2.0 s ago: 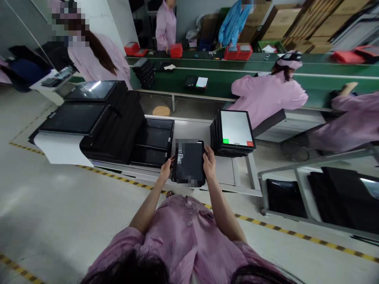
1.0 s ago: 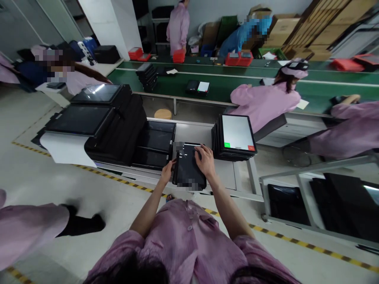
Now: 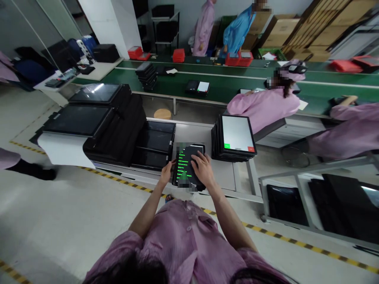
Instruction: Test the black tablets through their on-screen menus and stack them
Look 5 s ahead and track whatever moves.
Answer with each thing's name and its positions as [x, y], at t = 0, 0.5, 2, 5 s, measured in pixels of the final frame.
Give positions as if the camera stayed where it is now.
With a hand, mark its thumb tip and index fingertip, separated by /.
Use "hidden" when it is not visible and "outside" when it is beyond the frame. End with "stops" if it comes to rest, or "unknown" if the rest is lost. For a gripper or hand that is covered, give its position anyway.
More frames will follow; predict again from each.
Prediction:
black tablet: [189, 166] [191, 167] [241, 132] [243, 131]
left hand: [171, 161]/[178, 163] [173, 160]/[178, 163] [215, 125]/[217, 132] [173, 163]/[177, 163]
right hand: [193, 162]/[191, 156] [205, 167]/[205, 162] unknown

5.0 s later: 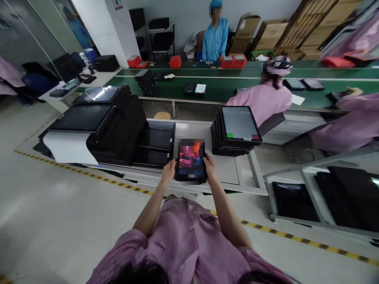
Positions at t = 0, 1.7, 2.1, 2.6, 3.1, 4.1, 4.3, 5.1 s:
left hand: [174, 159]/[178, 160] [176, 160]/[178, 160] [179, 158]/[178, 156] [175, 157]/[178, 157] [176, 158]/[178, 157] [176, 158]/[178, 157] [177, 157]/[179, 156] [181, 156]/[179, 155]
right hand: [204, 158]/[204, 152] [197, 172]/[204, 158] [197, 170]/[205, 158] [199, 169]/[204, 159] [202, 166]/[203, 160] [196, 160]/[195, 153] [199, 159]/[197, 153] [188, 165]/[187, 157]

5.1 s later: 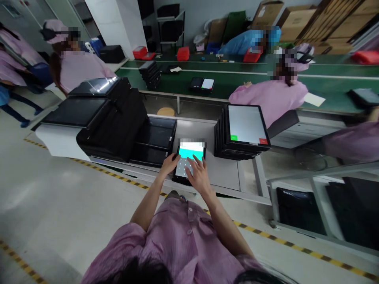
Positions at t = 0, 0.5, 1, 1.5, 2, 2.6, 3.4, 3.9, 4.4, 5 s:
right hand: [186, 166]/[185, 158] [196, 159]/[196, 154] [197, 159]/[195, 154] [198, 155]/[195, 150] [198, 153]/[194, 148] [204, 154]/[207, 148] [202, 156]/[206, 148] [195, 151]/[194, 145] [194, 155]/[192, 149] [193, 156]/[190, 152]

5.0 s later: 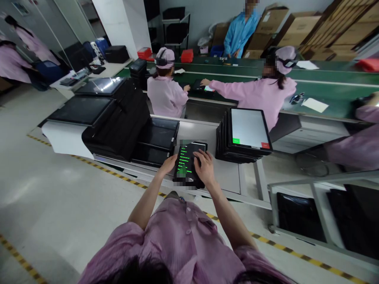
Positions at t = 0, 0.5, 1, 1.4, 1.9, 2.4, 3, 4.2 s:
black tablet: [191, 163] [191, 163] [190, 162] [239, 127] [250, 129] [253, 126] stops
left hand: [177, 154]/[180, 156] [176, 156]/[179, 157] [177, 156]/[178, 155] [216, 123]/[214, 123] [232, 125]/[231, 125] [213, 128]/[212, 129] [181, 160]/[180, 155] [180, 158]/[183, 165]
right hand: [195, 158]/[192, 153] [206, 167]/[207, 163] [201, 157]/[200, 161] [258, 126]/[251, 131] unknown

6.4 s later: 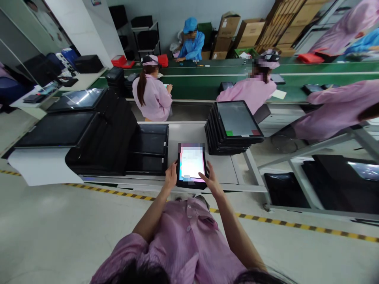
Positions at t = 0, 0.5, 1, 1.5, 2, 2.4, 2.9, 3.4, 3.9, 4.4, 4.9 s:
left hand: [174, 163]/[179, 161] [173, 164]/[179, 162] [174, 164]/[179, 161] [176, 163]/[179, 162] [177, 161]/[180, 160] [177, 159]/[180, 159] [178, 160]/[181, 159] [181, 159]/[181, 159] [179, 159]/[181, 159] [176, 159]/[180, 159] [174, 164]/[180, 161]
right hand: [199, 173]/[207, 160] [181, 172]/[177, 164] [195, 167]/[195, 159] [205, 164]/[206, 157] [206, 164]/[207, 157] [198, 163]/[196, 157] [197, 162]/[195, 158] [188, 170]/[185, 163] [196, 162]/[195, 158] [196, 162]/[194, 157] [194, 157]/[192, 151]

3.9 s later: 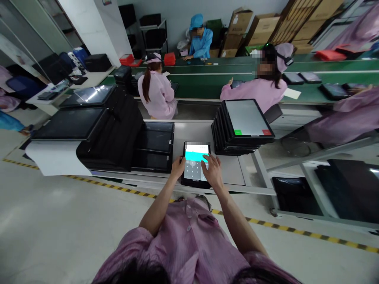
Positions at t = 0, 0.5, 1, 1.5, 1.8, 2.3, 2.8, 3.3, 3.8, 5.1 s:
right hand: [202, 161]/[201, 156] [201, 160]/[199, 156] [200, 156]/[197, 150] [200, 155]/[197, 150] [199, 154]/[196, 148] [205, 155]/[206, 149] [212, 162]/[211, 157] [211, 162]/[210, 157] [203, 157]/[203, 151] [199, 159]/[197, 154]

